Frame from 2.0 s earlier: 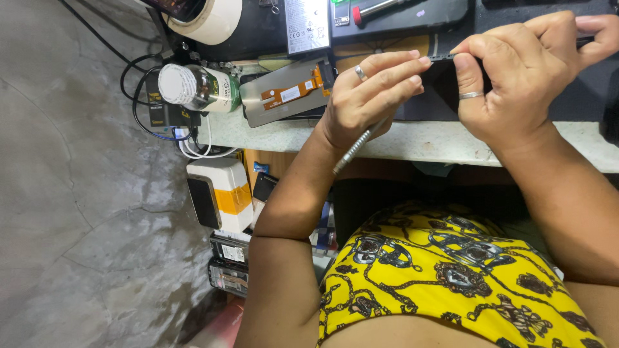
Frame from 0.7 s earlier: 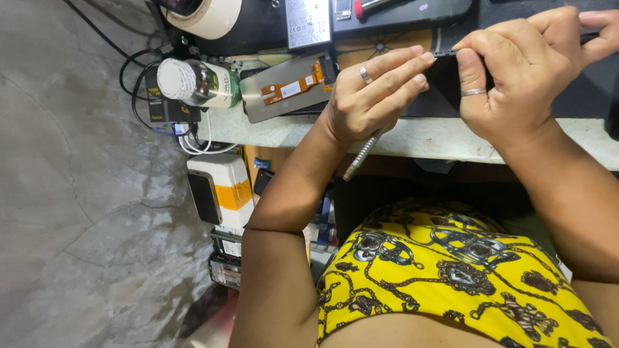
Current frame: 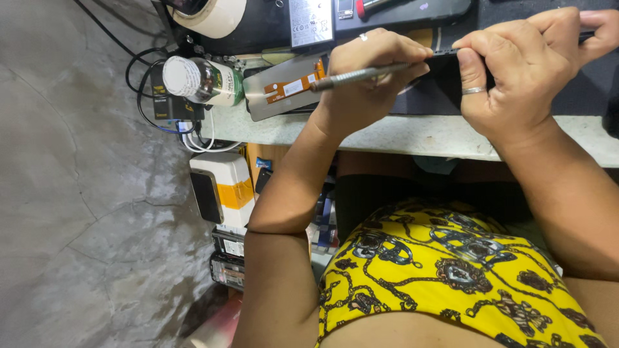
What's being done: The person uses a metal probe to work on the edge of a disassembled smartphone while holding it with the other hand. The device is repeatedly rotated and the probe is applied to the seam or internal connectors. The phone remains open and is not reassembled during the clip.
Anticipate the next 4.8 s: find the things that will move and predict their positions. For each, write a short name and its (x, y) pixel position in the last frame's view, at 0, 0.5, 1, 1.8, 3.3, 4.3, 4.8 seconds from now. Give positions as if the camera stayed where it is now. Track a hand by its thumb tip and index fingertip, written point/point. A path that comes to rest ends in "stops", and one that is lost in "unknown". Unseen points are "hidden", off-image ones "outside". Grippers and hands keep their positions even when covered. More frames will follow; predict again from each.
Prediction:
silver metal probe: (368, 73) (366, 63) (379, 144) (368, 130) (370, 88) (374, 73) (362, 77)
opened black smartphone: (505, 61) (504, 64) (510, 57) (511, 60) (514, 51) (531, 48) (514, 46)
left hand: (428, 66)/(420, 55) (425, 67)/(419, 54) (417, 79)/(420, 74) (419, 75)/(419, 71) (429, 58)/(416, 50) (442, 52)/(438, 35) (423, 51)/(417, 41)
right hand: (476, 65)/(473, 64) (474, 68)/(471, 62) (483, 65)/(481, 63) (487, 64)/(482, 63) (490, 50)/(487, 54) (497, 36)/(492, 40) (486, 39)/(484, 45)

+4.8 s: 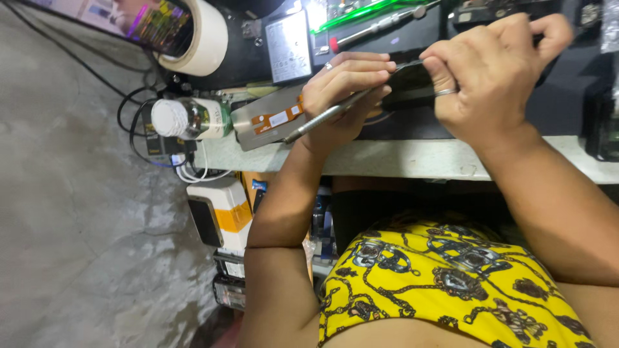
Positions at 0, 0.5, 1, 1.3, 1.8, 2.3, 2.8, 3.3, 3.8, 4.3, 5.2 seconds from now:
silver metal probe: (337, 110) (339, 112) (339, 105) (339, 104) (352, 111) (352, 127) (350, 133) (358, 155) (354, 123) (345, 101) (349, 151)
left hand: (389, 84)/(382, 76) (388, 86)/(382, 76) (393, 84)/(387, 74) (393, 85)/(388, 76) (410, 87)/(403, 75) (400, 86)/(393, 84) (397, 90)/(389, 87) (394, 96)/(396, 91) (401, 89)/(394, 83) (397, 90)/(390, 82) (390, 96)/(395, 92)
right hand: (446, 69)/(445, 73) (449, 69)/(447, 71) (447, 69)/(446, 75) (449, 72)/(447, 75) (450, 73)/(447, 77) (448, 75)/(446, 78) (451, 76)/(449, 79) (452, 80)/(452, 84) stops

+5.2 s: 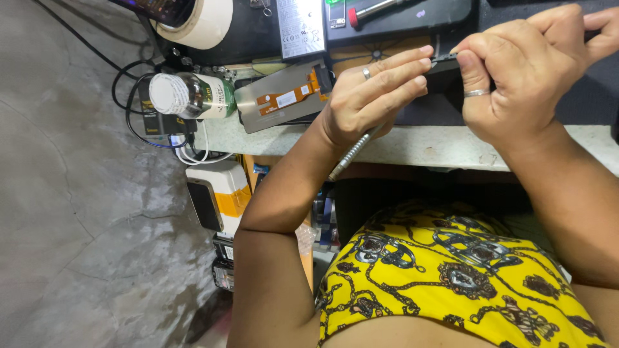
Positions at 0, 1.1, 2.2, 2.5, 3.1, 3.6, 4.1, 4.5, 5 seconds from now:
silver metal probe: (364, 140) (377, 88) (381, 102) (377, 79) (371, 137) (373, 127) (375, 120) (358, 101) (347, 86)
opened black smartphone: (507, 66) (507, 68) (508, 69) (507, 68) (508, 68) (507, 66) (503, 72) (493, 61) (493, 57)
left hand: (413, 81)/(420, 77) (438, 77)/(426, 67) (434, 77)/(424, 71) (436, 72)/(425, 62) (426, 85)/(429, 79) (426, 80)/(428, 75) (438, 85)/(437, 73) (413, 69)/(404, 62) (391, 68)/(388, 54)

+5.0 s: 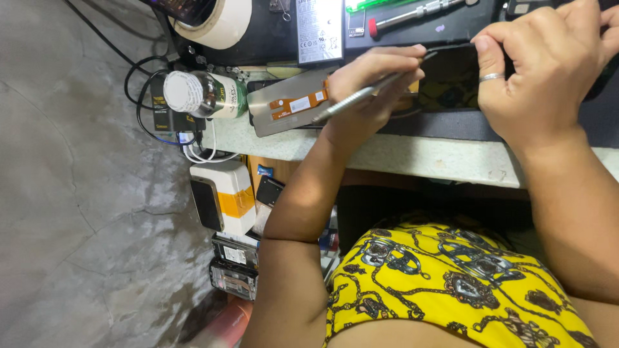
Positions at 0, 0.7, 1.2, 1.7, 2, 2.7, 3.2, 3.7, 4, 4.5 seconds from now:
silver metal probe: (369, 91) (376, 91) (373, 103) (378, 116) (371, 91) (381, 100) (387, 126) (386, 110) (383, 88) (384, 143)
opened black smartphone: (514, 70) (518, 73) (517, 77) (517, 78) (520, 76) (521, 76) (522, 79) (520, 79) (516, 81) (518, 84)
left hand: (415, 75)/(413, 62) (424, 74)/(424, 63) (423, 83)/(422, 75) (430, 88)/(425, 79) (422, 71)/(417, 65) (426, 76)/(426, 66) (430, 84)/(433, 78) (434, 82)/(430, 77) (437, 79)/(428, 73) (431, 95)/(434, 90)
right hand: (500, 71)/(499, 72) (488, 76)/(499, 71) (499, 79)/(499, 79) (492, 80)/(497, 79) (495, 76)/(501, 77) (502, 71)/(506, 75) (502, 71)/(503, 79) (501, 77)/(499, 84) (496, 81)/(496, 86) (497, 82)/(496, 85)

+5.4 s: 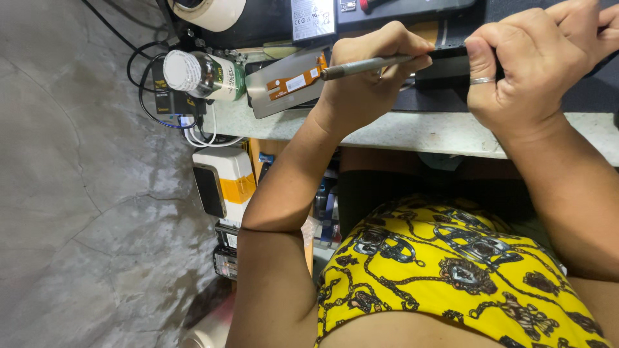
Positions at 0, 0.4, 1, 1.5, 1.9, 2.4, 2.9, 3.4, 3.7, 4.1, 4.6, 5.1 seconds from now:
silver metal probe: (378, 64) (373, 64) (390, 147) (379, 94) (378, 72) (388, 140) (385, 87) (380, 66) (380, 109) (385, 139) (381, 88) (387, 72)
left hand: (430, 59)/(421, 49) (428, 62)/(420, 55) (409, 85)/(421, 81) (432, 69)/(419, 62) (431, 64)/(421, 56) (420, 87)/(425, 77) (430, 68)/(423, 61) (432, 65)/(419, 57) (428, 77)/(423, 69) (423, 86)/(427, 77) (436, 71)/(425, 62) (444, 77)/(439, 61)

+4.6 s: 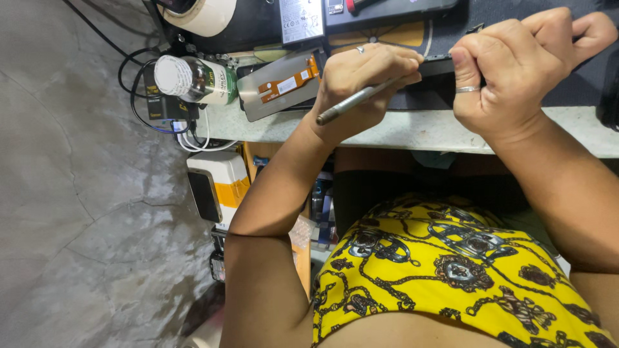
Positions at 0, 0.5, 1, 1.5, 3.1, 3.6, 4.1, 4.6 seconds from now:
silver metal probe: (368, 93) (373, 76) (336, 91) (443, 83) (474, 126) (484, 124) (485, 135) (473, 106)
opened black smartphone: (494, 67) (494, 71) (514, 64) (516, 56) (543, 106) (555, 105) (542, 106) (529, 109)
left hand: (420, 75)/(409, 66) (428, 80)/(423, 65) (383, 58)/(380, 42) (394, 85)/(406, 55) (443, 145)/(448, 126) (448, 142)/(454, 125) (444, 150)/(446, 137) (441, 141)/(450, 129)
right hand: (471, 62)/(473, 63) (467, 65)/(473, 66) (500, 52)/(494, 55) (501, 51)/(499, 51) (576, 132)/(564, 115) (590, 127)/(572, 108) (553, 135)/(546, 110) (561, 135)/(547, 116)

